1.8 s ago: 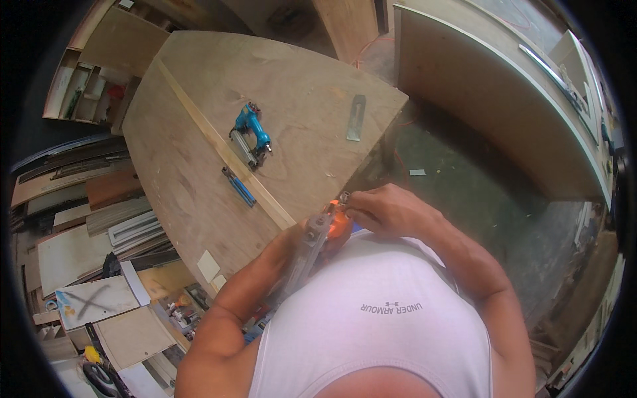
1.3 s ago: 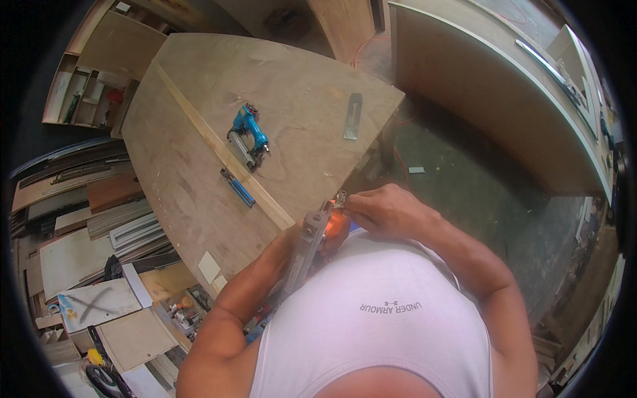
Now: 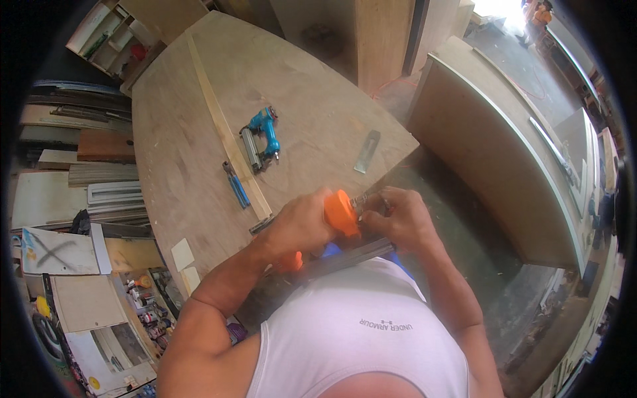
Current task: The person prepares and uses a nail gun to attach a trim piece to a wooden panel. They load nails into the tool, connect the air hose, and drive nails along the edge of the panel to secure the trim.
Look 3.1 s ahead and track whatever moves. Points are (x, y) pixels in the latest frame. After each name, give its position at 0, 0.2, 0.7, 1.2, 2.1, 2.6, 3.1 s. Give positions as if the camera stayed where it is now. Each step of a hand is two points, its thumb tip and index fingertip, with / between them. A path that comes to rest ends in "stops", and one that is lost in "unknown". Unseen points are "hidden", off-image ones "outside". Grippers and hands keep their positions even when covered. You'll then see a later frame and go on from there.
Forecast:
orange nail gun: (320, 237) (323, 235) (327, 237) (294, 232) (307, 245) stops
left hand: (345, 229)/(332, 208) (343, 226)/(329, 205) (345, 229)/(333, 209) (309, 223)/(327, 214) (327, 227)/(338, 219) (334, 220)/(344, 215) (332, 223)/(343, 221)
right hand: (367, 215)/(369, 206) (363, 214)/(366, 207) (368, 216)/(367, 210) (377, 215)/(373, 212) (354, 216)/(357, 212) stops

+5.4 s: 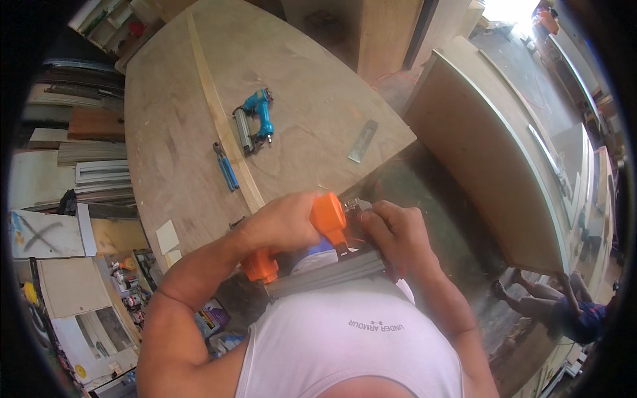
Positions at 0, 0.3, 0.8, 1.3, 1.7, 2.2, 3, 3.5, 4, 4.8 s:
orange nail gun: (309, 244) (310, 242) (309, 223) (313, 223) (314, 226) (315, 237) (317, 245) (320, 223) (275, 240) (251, 285)
red-handled pliers: (376, 231) (378, 236) (384, 211) (368, 213) (368, 215) (381, 230) (389, 254) (365, 240) (308, 172) (270, 153)
left hand: (320, 233)/(326, 215) (323, 230)/(325, 212) (320, 223)/(312, 193) (319, 229)/(314, 201) (320, 233)/(313, 207) (330, 248)/(326, 225) (321, 256)/(326, 235) (324, 238)/(320, 216) (278, 246)/(279, 227) (269, 286)/(268, 281)
right hand: (366, 219)/(365, 220) (364, 216)/(369, 221) (391, 190)/(392, 189) (365, 205)/(367, 205) (361, 213)/(364, 217) (373, 217)/(376, 211) (364, 234)/(374, 237) (340, 222)/(351, 221) (311, 148)/(320, 153) (381, 252)/(380, 257)

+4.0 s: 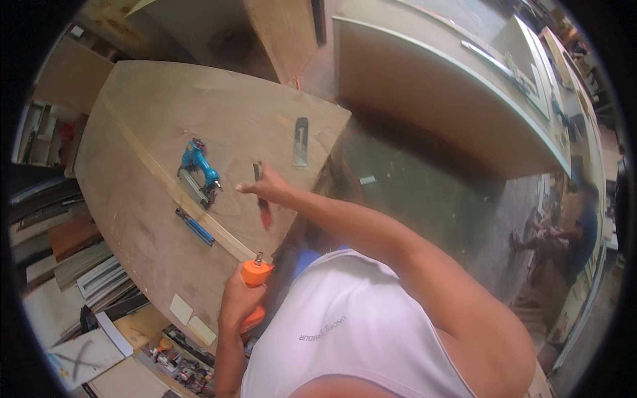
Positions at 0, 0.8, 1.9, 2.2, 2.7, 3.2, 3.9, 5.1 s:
orange nail gun: (253, 287) (266, 322) (257, 201) (240, 185) (246, 171) (246, 171) (248, 173) (278, 110)
red-handled pliers: (263, 199) (222, 199) stops
orange air hose: (350, 179) (350, 179) (507, 119) (445, 160) (372, 197) (412, 161) (423, 183) (378, 223)
left hand: (262, 286)/(256, 268) (280, 317)/(279, 313) (259, 212)/(260, 208) (252, 187)/(252, 183) (344, 145)/(357, 150) (395, 215)/(392, 216) (261, 154)/(265, 162) (295, 109)/(296, 118)
right hand: (248, 181)/(259, 180) (375, 227)/(376, 231) (507, 126)/(489, 117) (453, 171)/(438, 168) (391, 213)/(382, 209) (435, 87)/(425, 88) (439, 91)/(427, 84) (319, 151)/(327, 158)

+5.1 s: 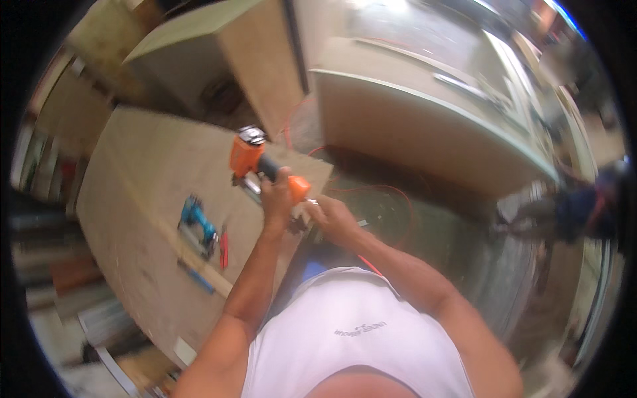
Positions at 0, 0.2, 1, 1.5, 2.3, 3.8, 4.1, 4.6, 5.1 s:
orange nail gun: (267, 174) (273, 151) (414, 228) (463, 234) (399, 83) (351, 64) (349, 63) stops
orange air hose: (370, 266) (333, 254) (369, 243) (304, 118) stops
left hand: (284, 169)/(286, 176) (279, 150)/(283, 157) (409, 263)/(410, 263) (352, 156)/(356, 164) (322, 87)/(324, 97) (372, 113)/(371, 123) (371, 104)/(372, 110) (360, 94)/(366, 96) (368, 100)/(369, 108)
right hand: (306, 206)/(314, 211) (297, 182)/(296, 200) (400, 238)/(406, 236) (454, 250)/(458, 249) (408, 109)/(410, 108) (365, 77)/(365, 77) stops

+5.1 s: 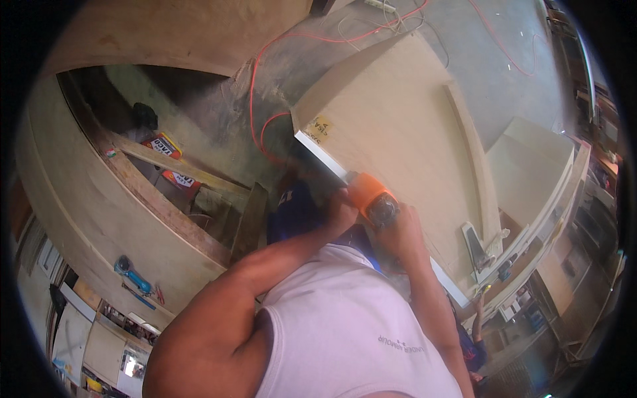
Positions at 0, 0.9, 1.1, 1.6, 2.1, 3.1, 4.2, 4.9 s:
orange nail gun: (372, 199) (365, 184) (363, 184) (361, 180) (420, 252) (398, 238) (386, 219) (388, 220)
left hand: (362, 197)/(356, 198) (380, 204)/(377, 196) (376, 201)/(376, 195) (370, 193)/(370, 188) (377, 199)/(366, 212) (375, 199)/(364, 214) (349, 181)/(344, 192) (351, 183)/(347, 197)
right hand: (377, 221)/(379, 209) (366, 208)/(373, 200) (363, 207)/(370, 199) (365, 206)/(374, 196) (410, 266)/(417, 257) (396, 255)/(401, 241) (391, 240)/(393, 228) (388, 237)/(393, 231)

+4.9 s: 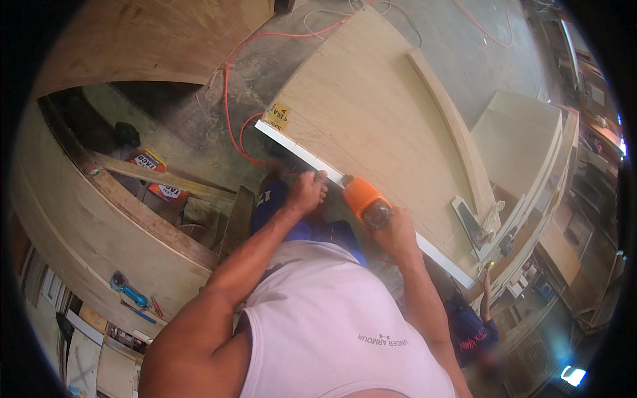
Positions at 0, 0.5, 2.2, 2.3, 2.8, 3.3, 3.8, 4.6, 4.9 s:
orange nail gun: (366, 202) (365, 200) (403, 232) (403, 233) (403, 233) (403, 232) (403, 232) (417, 245) (415, 243)
left hand: (325, 169)/(324, 185) (325, 170)/(325, 184) (367, 193)/(354, 203) (368, 193)/(354, 203) (373, 196)/(361, 209) (369, 195)/(361, 206) (367, 191)/(358, 204) (378, 198)/(372, 204) (379, 201)/(373, 206)
right hand: (368, 219)/(374, 213) (367, 218)/(373, 212) (405, 249)/(406, 237) (405, 249)/(406, 237) (404, 248)/(406, 235) (404, 249)/(406, 235) (406, 249)/(407, 236) (416, 257)/(418, 248) (415, 255)/(417, 246)

